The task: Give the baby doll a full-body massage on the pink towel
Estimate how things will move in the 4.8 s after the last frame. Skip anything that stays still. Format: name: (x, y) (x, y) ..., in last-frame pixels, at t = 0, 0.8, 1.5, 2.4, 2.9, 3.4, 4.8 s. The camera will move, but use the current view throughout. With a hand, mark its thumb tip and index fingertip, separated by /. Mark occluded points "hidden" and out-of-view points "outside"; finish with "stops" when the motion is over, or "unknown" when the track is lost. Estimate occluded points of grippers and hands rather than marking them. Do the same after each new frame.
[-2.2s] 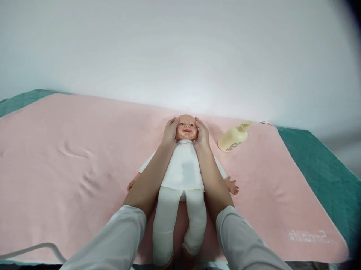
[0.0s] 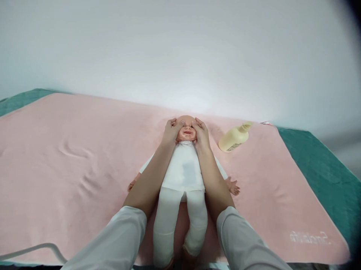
right hand: (192, 122)/(195, 118) (195, 122)/(195, 117) (191, 122)/(194, 118) (194, 121)/(194, 117) (192, 138)/(199, 126) (190, 137)/(197, 123) (193, 135)/(196, 122)

